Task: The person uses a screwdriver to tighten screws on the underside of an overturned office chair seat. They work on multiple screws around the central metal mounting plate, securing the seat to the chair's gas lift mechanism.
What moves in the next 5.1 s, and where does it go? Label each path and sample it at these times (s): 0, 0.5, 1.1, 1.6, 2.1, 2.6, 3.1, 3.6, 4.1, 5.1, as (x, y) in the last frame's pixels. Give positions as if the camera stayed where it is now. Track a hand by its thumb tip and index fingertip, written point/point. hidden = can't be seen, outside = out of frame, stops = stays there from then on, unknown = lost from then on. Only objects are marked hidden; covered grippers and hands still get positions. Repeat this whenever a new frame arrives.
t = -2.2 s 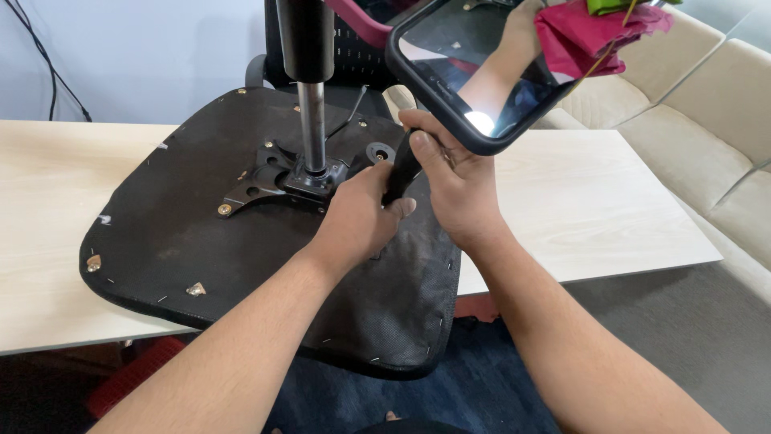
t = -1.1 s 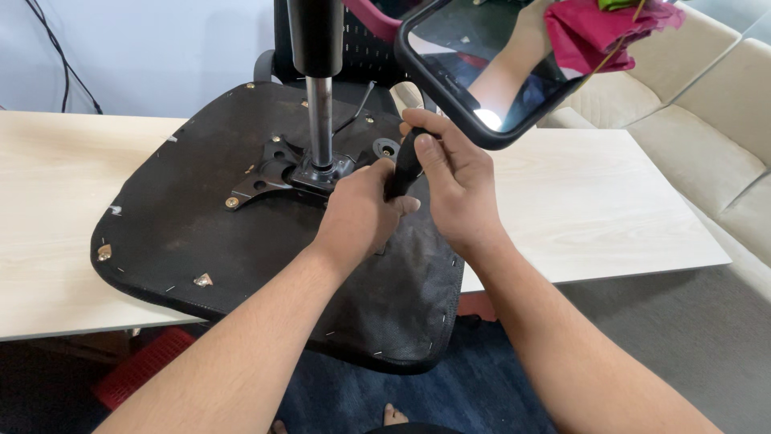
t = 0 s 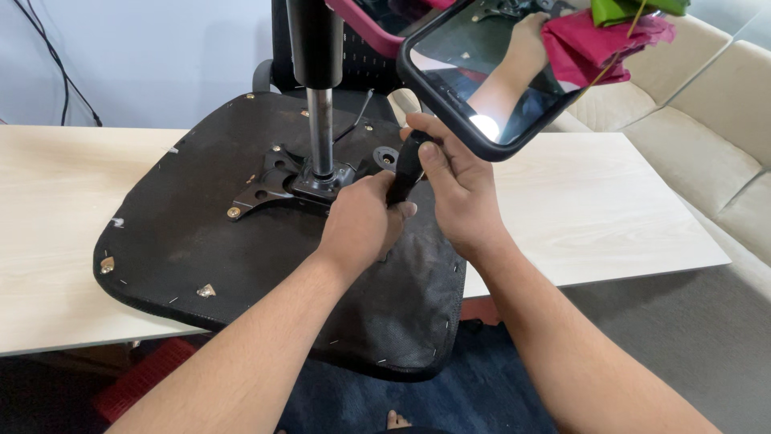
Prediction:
left hand: (416, 204)/(404, 191) (417, 206)/(407, 194) (419, 208)/(407, 195) (423, 211)/(413, 196) (424, 220)/(399, 203) (419, 218)/(393, 204) (424, 217)/(397, 207) (423, 220)/(397, 204) (419, 212)/(391, 195) (419, 205)/(405, 192)
right hand: (426, 146)/(411, 122) (422, 147)/(408, 124) (431, 151)/(417, 128) (434, 152)/(423, 129) (417, 150)/(407, 130) (426, 149)/(406, 137) (431, 148)/(414, 132) (427, 150)/(417, 133) (428, 151)/(406, 138) (425, 147)/(411, 128)

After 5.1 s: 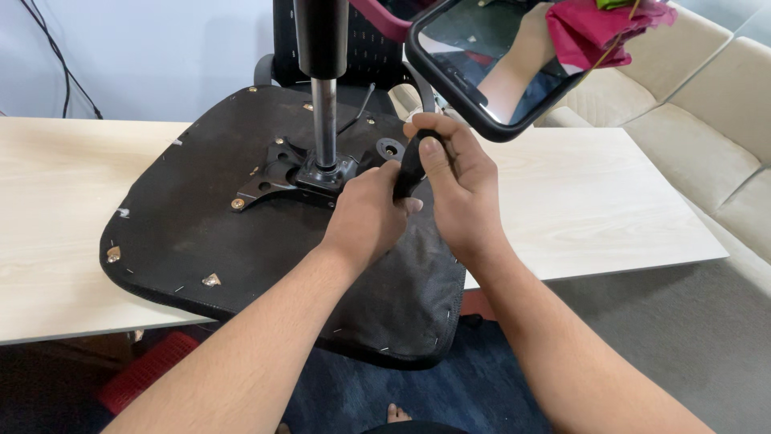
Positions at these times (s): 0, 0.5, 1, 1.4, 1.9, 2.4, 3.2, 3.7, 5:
black-handled screwdriver: (407, 176) (407, 172) (405, 180) (404, 172) (410, 170) (417, 170) (423, 186) (405, 178) (400, 176)
left hand: (421, 198)/(406, 185) (420, 200)/(401, 194) (423, 211)/(396, 193) (419, 198)/(403, 182) (420, 200)/(406, 182) (419, 202)/(405, 188) (428, 218)/(412, 197) (419, 208)/(404, 186) (419, 205)/(395, 195)
right hand: (427, 139)/(413, 121) (424, 140)/(414, 118) (417, 148)/(413, 121) (423, 137)/(409, 110) (436, 134)/(414, 116) (448, 131)/(425, 119) (452, 113)/(432, 145) (413, 116)/(398, 121) (407, 126)/(396, 109)

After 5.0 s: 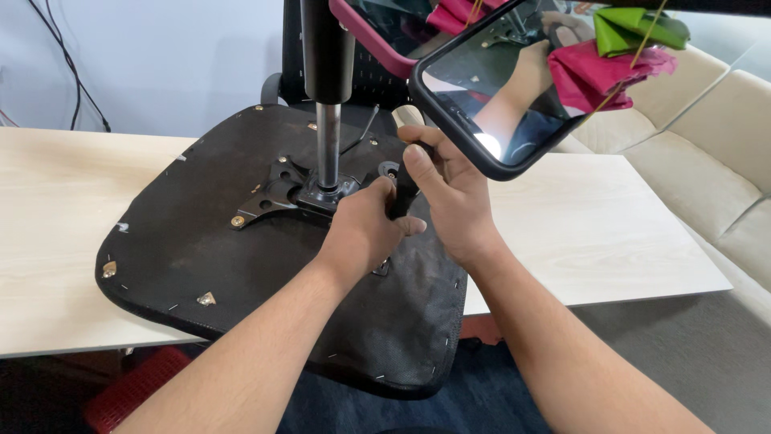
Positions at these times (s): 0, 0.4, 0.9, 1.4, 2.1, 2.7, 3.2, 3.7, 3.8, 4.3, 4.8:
black-handled screwdriver: (402, 197) (402, 193) (405, 194) (411, 194) stops
left hand: (420, 225)/(397, 215) (419, 218)/(401, 204) (417, 223)/(401, 205) (427, 222)/(415, 206) (429, 232)/(401, 210) (429, 228)/(401, 212) (433, 227)/(409, 213) (432, 232)/(401, 210) (430, 231)/(402, 214) (437, 229)/(404, 210) (432, 229)/(402, 216)
right hand: (411, 150)/(401, 133) (412, 153)/(402, 136) (422, 157)/(412, 137) (433, 155)/(421, 135) (432, 158)/(429, 138) (433, 159)/(429, 136) (430, 167)/(429, 145) (431, 164)/(426, 145) (433, 164)/(428, 144) (436, 161)/(432, 142) (428, 160)/(421, 139)

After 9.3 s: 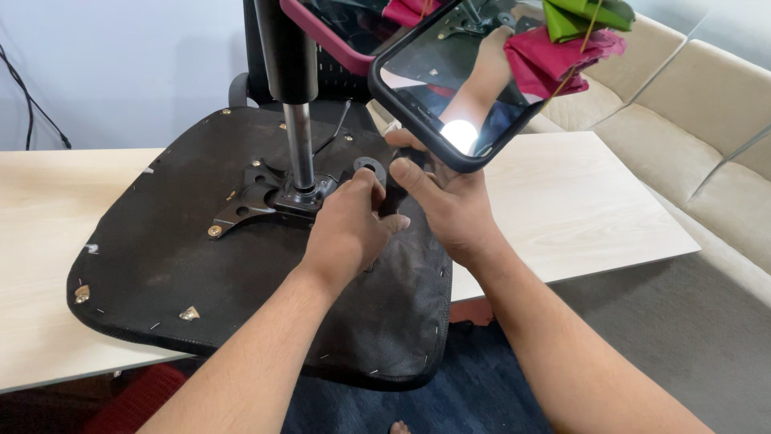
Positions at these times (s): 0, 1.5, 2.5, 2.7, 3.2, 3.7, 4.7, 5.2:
black-handled screwdriver: (392, 197) (437, 219) (432, 213) (440, 216) (437, 231) (440, 243) (433, 228) (418, 239)
left hand: (403, 223)/(379, 206) (371, 272)/(378, 266) (367, 260)/(348, 264) (347, 242)/(325, 259) (309, 266)/(307, 247) (164, 280)/(86, 282) (158, 281)/(72, 295) (162, 289)/(81, 296)
right hand: (395, 163)/(393, 137) (450, 198)/(470, 167) (449, 191)/(473, 159) (461, 190)/(488, 165) (462, 204)/(490, 185) (488, 229)/(478, 240) (472, 219)/(492, 220) (452, 213)/(463, 220)

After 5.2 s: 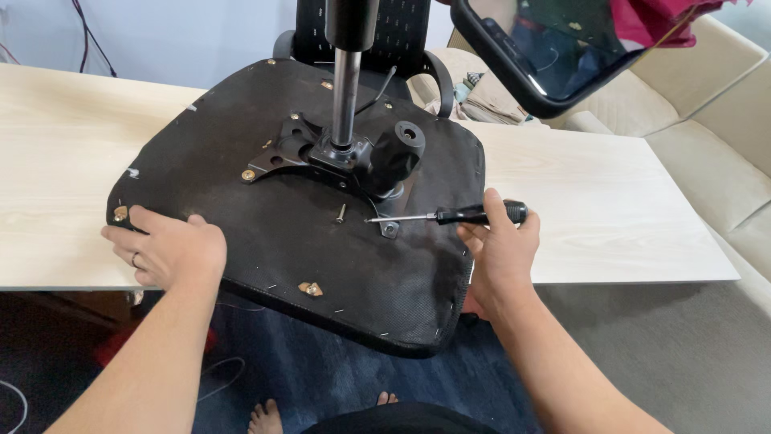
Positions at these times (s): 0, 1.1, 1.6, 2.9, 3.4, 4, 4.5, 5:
black-handled screwdriver: (451, 216) (436, 224) (442, 216) (437, 190) (430, 210) (424, 241) (437, 241) (435, 191)
left hand: (196, 222)/(123, 213) (303, 256)/(227, 295) (288, 260)/(207, 285) (288, 256)/(187, 254) (255, 244)/(179, 226) (227, 226)/(176, 202) (237, 226)/(222, 192) (312, 229)/(299, 190)
right hand: (492, 193)/(500, 204) (481, 202)/(482, 217) (484, 194)/(488, 207) (470, 154)/(464, 173) (466, 186)/(466, 207) (457, 224)/(458, 250) (477, 215)/(469, 242) (453, 154)/(465, 165)

